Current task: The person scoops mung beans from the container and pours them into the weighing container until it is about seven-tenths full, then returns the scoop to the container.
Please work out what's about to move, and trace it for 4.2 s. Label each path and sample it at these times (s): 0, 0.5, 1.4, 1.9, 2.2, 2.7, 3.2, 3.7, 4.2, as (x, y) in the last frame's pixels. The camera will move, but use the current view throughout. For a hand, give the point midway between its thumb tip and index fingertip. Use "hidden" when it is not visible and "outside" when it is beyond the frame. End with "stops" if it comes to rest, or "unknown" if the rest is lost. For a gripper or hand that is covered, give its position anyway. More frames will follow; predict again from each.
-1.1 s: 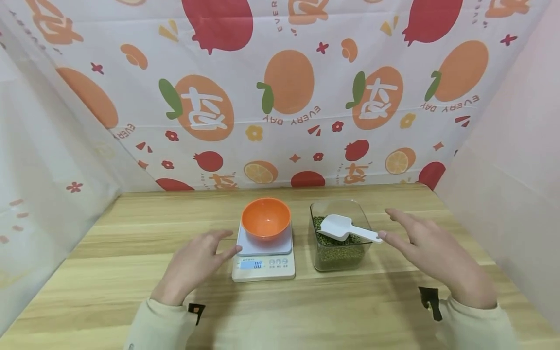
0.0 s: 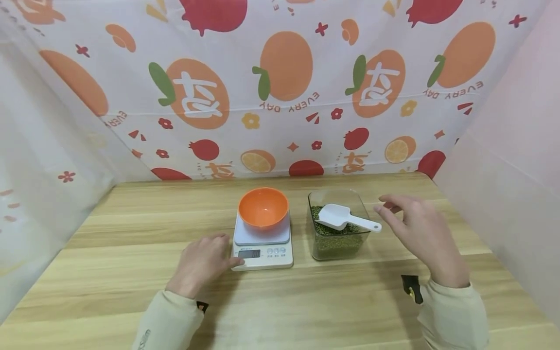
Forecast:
right hand: (362, 206) (352, 201) (339, 217) (338, 220) (339, 223) (338, 221) (343, 219) (347, 214) (352, 215)

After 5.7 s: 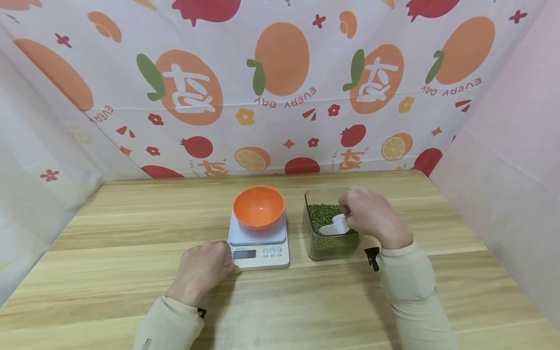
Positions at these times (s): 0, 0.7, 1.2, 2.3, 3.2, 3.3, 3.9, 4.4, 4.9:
right hand: (341, 217) (335, 222) (335, 224) (332, 225) (330, 224) (330, 224) (332, 223) stops

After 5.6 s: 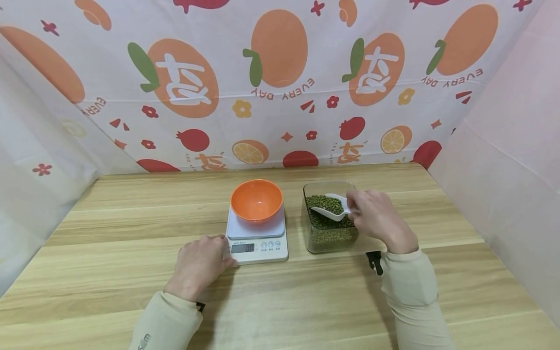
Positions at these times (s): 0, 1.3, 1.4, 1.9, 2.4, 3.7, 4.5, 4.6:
white plastic scoop: (333, 207) (335, 202) (335, 202) (330, 198) (323, 191) (287, 186) (277, 192) (277, 192)
right hand: (340, 212) (343, 211) (343, 211) (338, 207) (331, 201) (291, 192) (278, 193) (278, 193)

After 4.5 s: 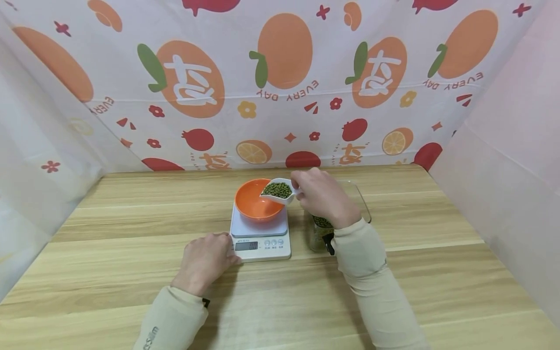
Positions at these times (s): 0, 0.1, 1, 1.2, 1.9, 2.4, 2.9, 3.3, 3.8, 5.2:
white plastic scoop: (281, 192) (281, 192) (279, 193) (277, 194) (276, 186) (274, 186) (274, 187) (281, 183) (290, 177) (318, 183)
right hand: (282, 192) (282, 193) (278, 190) (275, 188) (272, 180) (270, 181) (272, 182) (282, 180) (292, 178) (323, 189)

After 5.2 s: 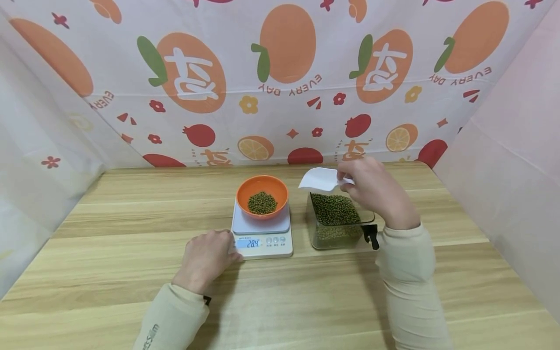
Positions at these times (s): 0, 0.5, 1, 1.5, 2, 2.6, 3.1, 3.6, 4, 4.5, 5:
white plastic scoop: (321, 180) (334, 187) (344, 196) (347, 204) (352, 208) (355, 213) (347, 217) stops
right hand: (326, 186) (340, 190) (348, 195) (350, 198) (355, 187) (349, 191) (342, 197) (337, 201) (338, 202) (346, 205) (344, 206)

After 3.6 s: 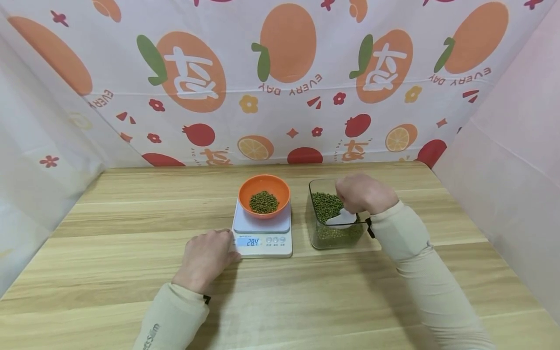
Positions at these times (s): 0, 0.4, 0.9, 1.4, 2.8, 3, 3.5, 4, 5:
right hand: (337, 200) (339, 202) (346, 205) (344, 206) (338, 214) (337, 215) stops

